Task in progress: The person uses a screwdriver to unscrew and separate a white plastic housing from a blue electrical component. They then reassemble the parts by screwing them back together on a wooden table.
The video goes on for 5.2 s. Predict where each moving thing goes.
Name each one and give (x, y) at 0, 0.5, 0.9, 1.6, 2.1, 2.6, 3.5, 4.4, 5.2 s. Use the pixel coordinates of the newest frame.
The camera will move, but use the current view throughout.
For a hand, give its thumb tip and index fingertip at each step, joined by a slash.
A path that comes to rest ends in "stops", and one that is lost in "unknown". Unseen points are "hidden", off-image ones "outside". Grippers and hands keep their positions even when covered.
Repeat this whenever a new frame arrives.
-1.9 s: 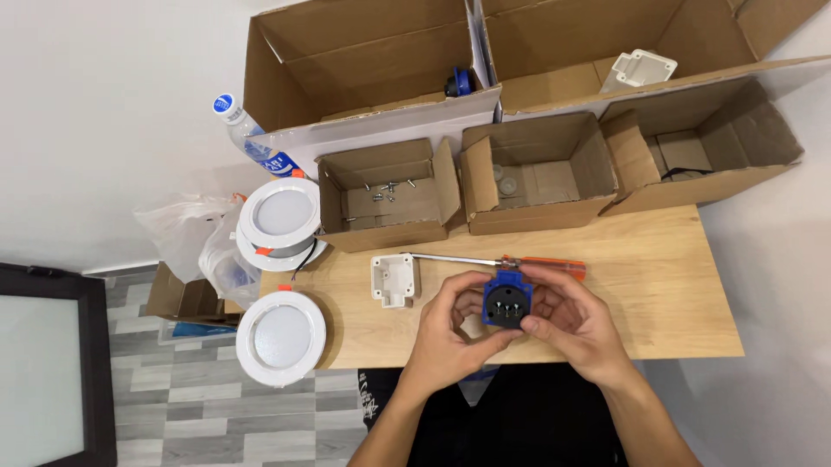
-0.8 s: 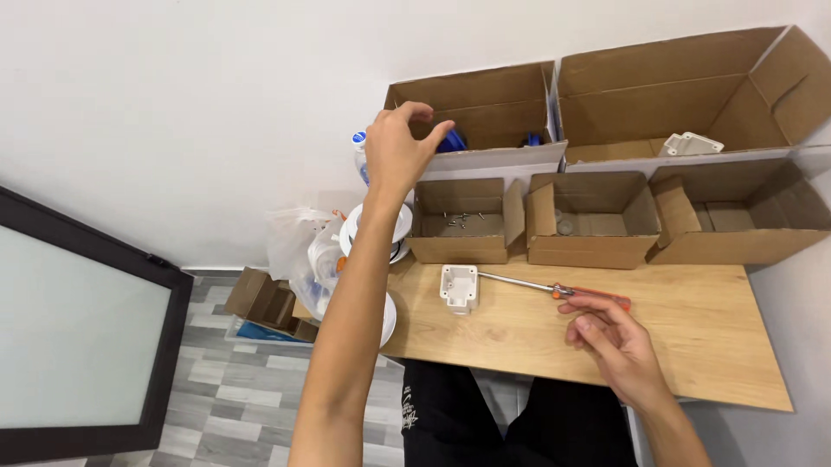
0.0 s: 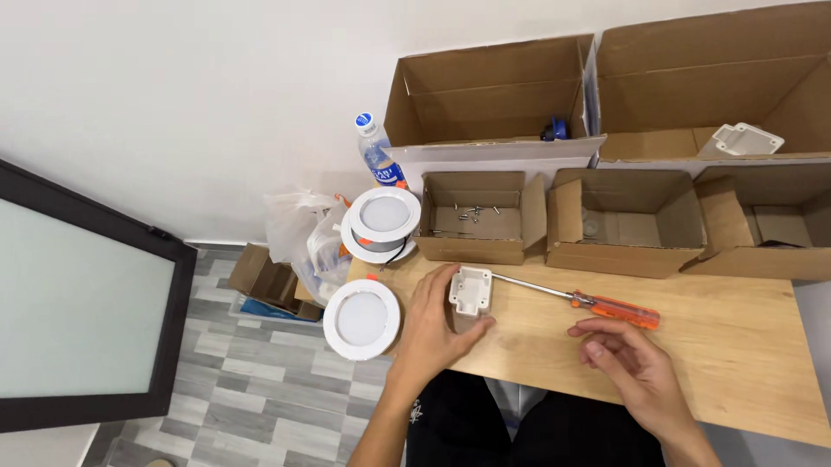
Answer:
white plastic housing: (471, 291) (515, 310) (522, 319) (529, 313) (520, 316) (523, 312) (524, 313) (524, 318) (529, 325)
left hand: (493, 325)/(455, 266) (523, 333)/(498, 277) (524, 340)/(495, 282) (525, 336)/(510, 286) (521, 334)/(498, 279) (515, 328)/(499, 274) (527, 345)/(505, 274) (504, 334)/(508, 276) (517, 339)/(514, 288)
right hand: (592, 348)/(578, 328) (504, 351)/(526, 281) (514, 351)/(537, 290) (531, 342)/(556, 284) (523, 350)/(544, 285) (527, 340)/(547, 288) (550, 328)/(544, 298) (531, 345)/(542, 291) (547, 358)/(551, 295)

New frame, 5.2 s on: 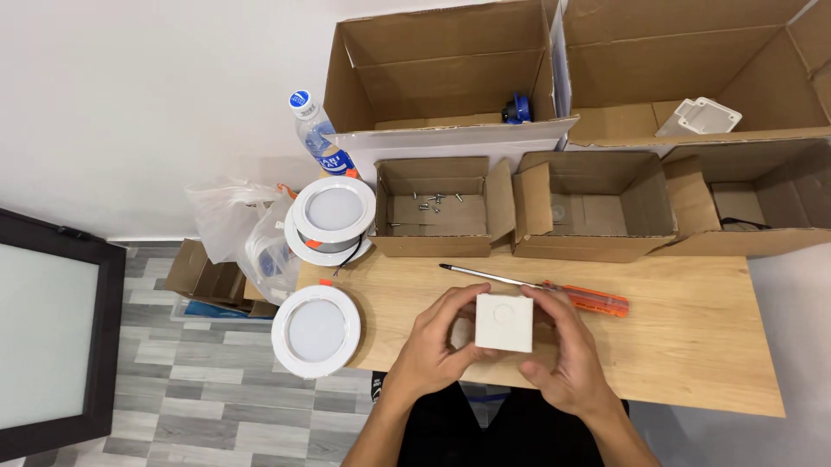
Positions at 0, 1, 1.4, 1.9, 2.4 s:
white plastic housing: (504, 323) (499, 309) (501, 317) (491, 325) (549, 273)
left hand: (494, 344)/(487, 286) (488, 337)/(481, 287) (488, 348)/(475, 290) (458, 315)/(476, 296) (457, 338)/(480, 280)
right hand: (527, 362)/(526, 289) (508, 336)/(516, 282) (499, 346)/(522, 285) (487, 357)/(507, 299) (541, 319)/(555, 261)

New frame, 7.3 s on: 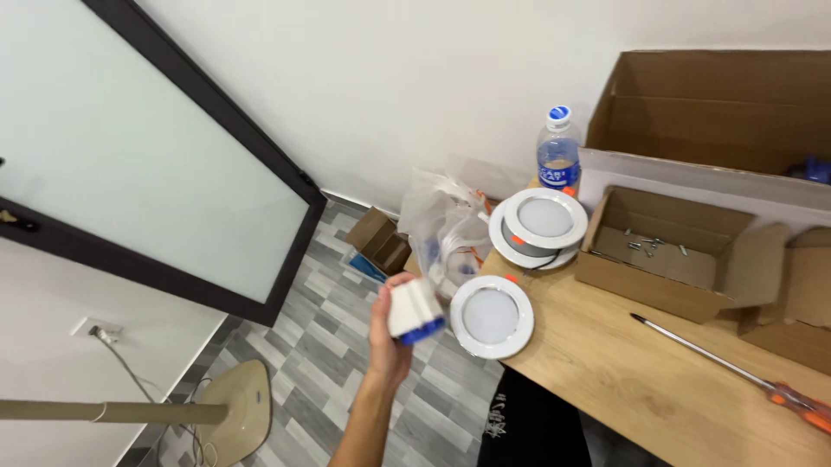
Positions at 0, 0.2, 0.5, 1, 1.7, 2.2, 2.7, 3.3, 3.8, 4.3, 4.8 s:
white housing with blue socket cover: (415, 311) (527, 353) (653, 364) (672, 370) (665, 375) stops
left hand: (385, 288)/(416, 279) (491, 318)/(520, 306) (669, 394)/(652, 320) (693, 398)/(660, 361) (684, 407)/(678, 351) (694, 416)/(676, 353) stops

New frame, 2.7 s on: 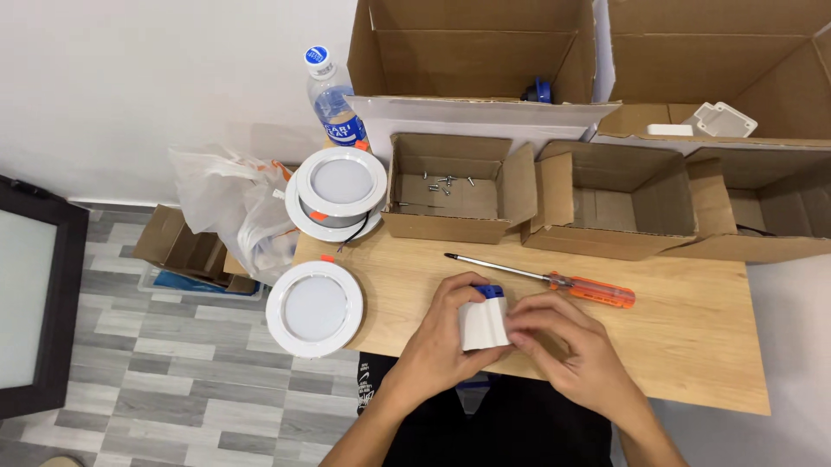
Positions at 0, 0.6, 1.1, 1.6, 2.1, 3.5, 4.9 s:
orange-handled screwdriver: (548, 278) (548, 278) (548, 278) (548, 278) (548, 278) (548, 278) (600, 283)
small translucent plastic plug: (509, 324) (512, 327) (511, 323) (511, 324) (510, 325) (552, 283) hidden
right hand: (513, 333)/(509, 323) (519, 338)/(509, 318) (512, 333)/(508, 307) (507, 332)/(507, 314) (516, 335)/(506, 325) (554, 304)/(547, 287) (635, 313)/(649, 287)

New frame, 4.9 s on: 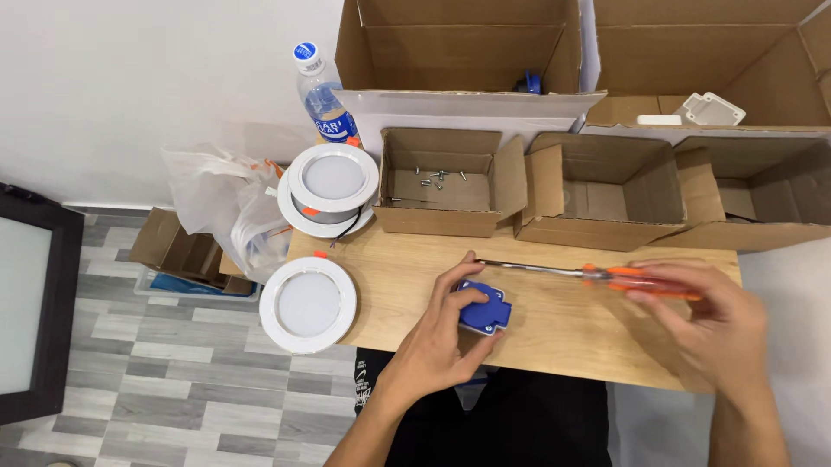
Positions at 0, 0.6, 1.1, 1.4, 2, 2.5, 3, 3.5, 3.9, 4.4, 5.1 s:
orange-handled screwdriver: (591, 272) (649, 270) (604, 267) (597, 271) (577, 271) (548, 281) (551, 274) (543, 264) (539, 279) stops
left hand: (499, 332)/(483, 296) (501, 326)/(492, 289) (502, 322)/(492, 289) (502, 322)/(492, 289) (501, 323)/(491, 290) (500, 325)/(491, 291) (498, 325)/(495, 292) (495, 327)/(493, 292) (492, 328)/(491, 294) (490, 330)/(492, 294) (488, 330)/(472, 261)
right hand: (624, 300)/(638, 274) (740, 264)/(719, 236) (669, 280)/(735, 206) (655, 286)/(720, 212) (623, 286)/(680, 204) (585, 276)/(554, 264) (552, 262)/(603, 244) (516, 254)/(584, 227) (585, 265)/(565, 280) (533, 248)/(581, 230) (531, 258)/(583, 236)

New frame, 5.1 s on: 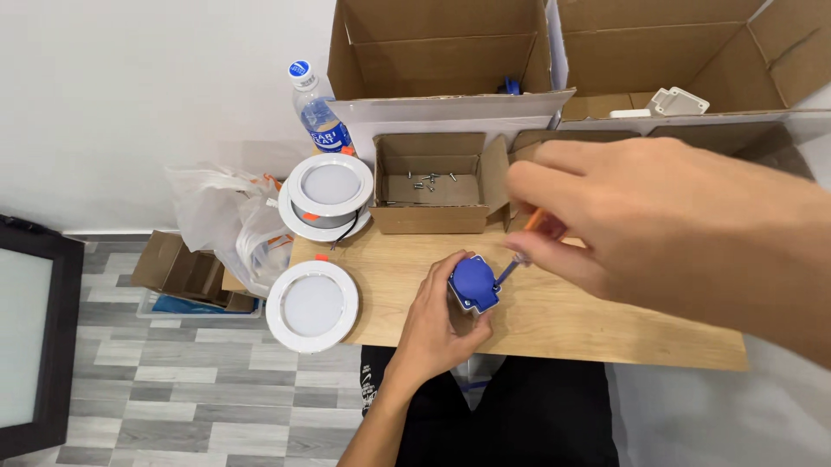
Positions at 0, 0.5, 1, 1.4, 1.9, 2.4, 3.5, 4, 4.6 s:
orange-handled screwdriver: (526, 249) (528, 238) (526, 258) (538, 260) (538, 257) (544, 263) (550, 257) (549, 283) (555, 291)
left hand: (484, 315)/(465, 252) (485, 315)/(472, 254) (483, 314)/(488, 265) (482, 315)/(489, 265) (482, 314)/(488, 263) (483, 314)/(489, 264) (485, 314)/(491, 264) stops
right hand: (515, 234)/(559, 210) (524, 259)/(526, 227) (558, 242)/(549, 262) (529, 245)/(583, 231) (575, 269)/(549, 268) (564, 254)/(574, 265) (564, 288)/(528, 253) (574, 280)/(576, 288) (572, 290)/(575, 287)

